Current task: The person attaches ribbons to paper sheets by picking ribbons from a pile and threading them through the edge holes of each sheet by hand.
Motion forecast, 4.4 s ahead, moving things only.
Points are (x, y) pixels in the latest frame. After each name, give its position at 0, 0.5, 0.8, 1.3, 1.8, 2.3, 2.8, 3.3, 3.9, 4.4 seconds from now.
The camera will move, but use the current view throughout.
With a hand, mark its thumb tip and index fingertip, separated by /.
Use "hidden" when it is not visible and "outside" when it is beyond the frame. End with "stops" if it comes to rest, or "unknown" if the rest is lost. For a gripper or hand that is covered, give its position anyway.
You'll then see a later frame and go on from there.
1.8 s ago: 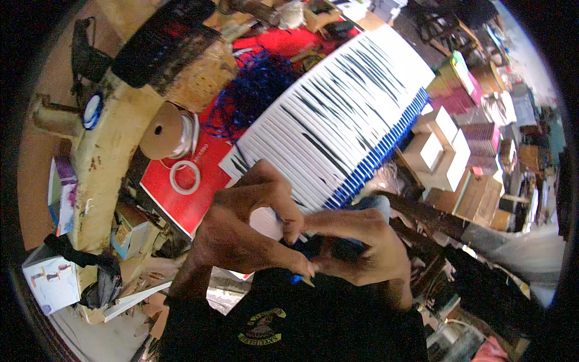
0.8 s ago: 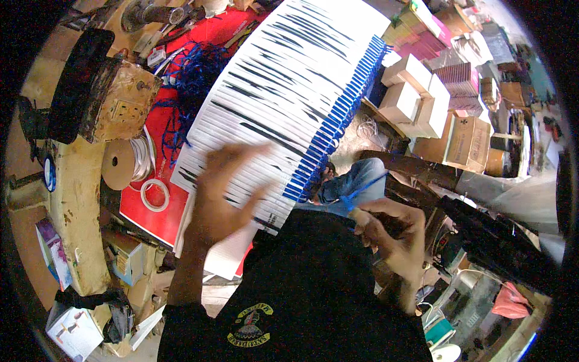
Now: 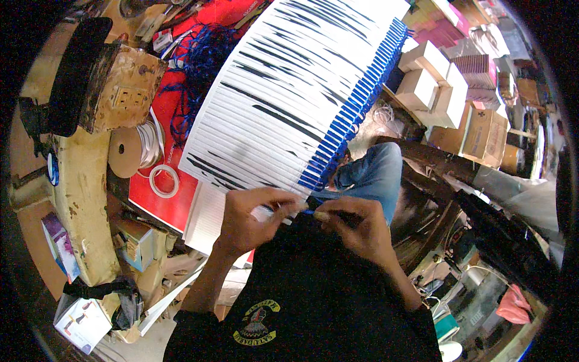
blue satin ribbon: (308, 212) (306, 191) (309, 187) (313, 186) hidden hidden hidden hidden hidden hidden
blue satin ribbon: hidden hidden hidden hidden (192, 148) (285, 175) (347, 196) (307, 195) (307, 193) (306, 188)
left hand: (300, 214)/(299, 204) (284, 174)/(283, 159) (302, 183)/(285, 160) (219, 148)/(207, 133) (200, 155)/(194, 150) (270, 216)/(270, 207) (271, 250)/(268, 245) (284, 185)/(285, 169) (298, 191)/(286, 167) (294, 188)/(285, 164)
right hand: (321, 220)/(322, 214) (316, 197)/(317, 197) (317, 196)/(318, 198) (321, 195)/(326, 194) (350, 179)/(354, 170) (266, 195)/(262, 200) (362, 205)/(365, 200) (318, 204)/(316, 200) (318, 201)/(315, 199) (312, 194)/(315, 198)

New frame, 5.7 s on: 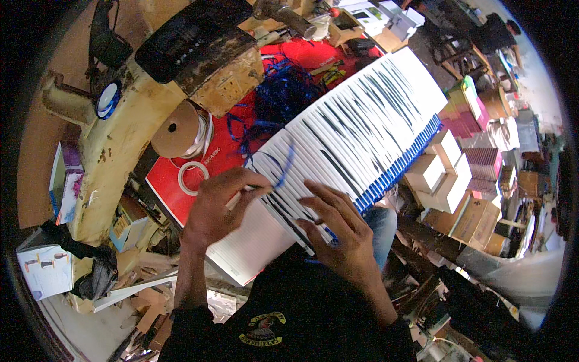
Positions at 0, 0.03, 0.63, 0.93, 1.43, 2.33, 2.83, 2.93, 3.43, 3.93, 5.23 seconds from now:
blue satin ribbon: (286, 169) (296, 174) (332, 200) (412, 195) (377, 244) (319, 260) (322, 240) (322, 240) (327, 236) hidden hidden
blue satin ribbon: (262, 161) (262, 161) (306, 181) (312, 137) (296, 185) (296, 185) (296, 185) (296, 185) (296, 185) (299, 184) (330, 260)
left hand: (255, 188)/(257, 179) (263, 198)/(266, 188) (299, 202)/(297, 194) (288, 138)/(285, 134) (381, 244)/(378, 227) (320, 251)/(316, 234) (312, 223)/(316, 217) (313, 223)/(317, 216) (321, 233)/(319, 215) (302, 197)/(307, 189) (320, 161)/(326, 138)
right hand: (308, 220)/(307, 200) (302, 218)/(299, 198) (373, 211)/(366, 202) (445, 206)/(446, 200) (382, 254)/(386, 239) (328, 262)/(328, 257) (330, 247)/(329, 245) (330, 246)/(328, 244) (329, 243)/(329, 245) (348, 237)/(350, 232) (365, 272)/(365, 262)

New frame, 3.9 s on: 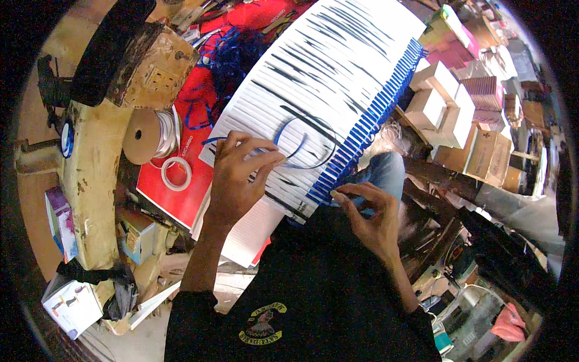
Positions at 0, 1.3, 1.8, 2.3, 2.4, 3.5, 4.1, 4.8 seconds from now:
blue satin ribbon: (262, 150) (313, 229) (345, 223) (314, 204) (312, 204) hidden hidden hidden
blue satin ribbon: (317, 121) (317, 121) (317, 121) (317, 121) (317, 121) (317, 118) (332, 174) (445, 188)
blue satin ribbon: hidden hidden hidden hidden hidden (309, 113) (314, 164) (303, 71)
left hand: (274, 163)/(276, 153) (281, 118)/(279, 92) (304, 264)/(305, 254) (293, 193)/(298, 183) (294, 192)/(298, 182) (293, 183)/(295, 177) (292, 162)/(295, 151) (247, 105)/(247, 92)
right hand: (338, 196)/(341, 189) (361, 235)/(360, 222) (358, 257)/(356, 255) (322, 211)/(324, 211) (321, 211)/(323, 211) (323, 190)/(319, 168) (364, 203)/(361, 191) (444, 202)/(443, 194)

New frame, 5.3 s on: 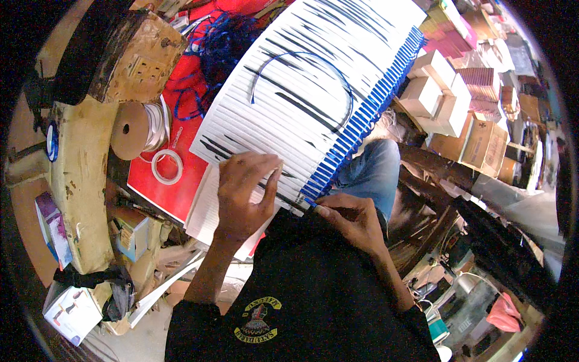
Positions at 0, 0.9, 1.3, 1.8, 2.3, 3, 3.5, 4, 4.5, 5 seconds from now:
blue satin ribbon: (312, 55) (312, 55) (312, 55) (308, 138) (303, 207) (302, 202) (299, 205) hidden hidden hidden
blue satin ribbon: hidden hidden hidden hidden hidden hidden hidden hidden (182, 94) (260, 141)
left hand: (274, 173)/(278, 160) (299, 196)/(290, 168) (300, 181)/(289, 150) (279, 164)/(276, 149) (283, 187)/(287, 175) (296, 200)/(289, 174) (211, 126)/(198, 116) (211, 87)/(191, 89) (184, 108)/(180, 106) (249, 183)/(252, 179)
right hand: (321, 210)/(318, 207) (314, 205)/(314, 207) (339, 184)/(341, 180) (367, 229)/(366, 226) (312, 211)/(314, 212) (309, 207)/(311, 209) (346, 205)/(354, 193) (361, 192)/(364, 186) (357, 189)/(360, 179) (264, 184)/(260, 169)

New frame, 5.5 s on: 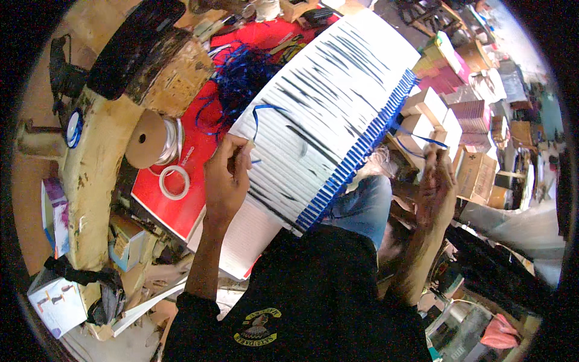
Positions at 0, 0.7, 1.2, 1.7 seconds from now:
blue satin ribbon: (418, 138) (323, 212) (320, 227) hidden
left hand: (246, 143)/(244, 148) (323, 197)/(328, 197) (327, 236)/(326, 230) (285, 200)/(284, 193)
right hand: (445, 152)/(437, 145) (355, 260)/(346, 244) (331, 249)/(335, 217) (373, 223)/(373, 223)

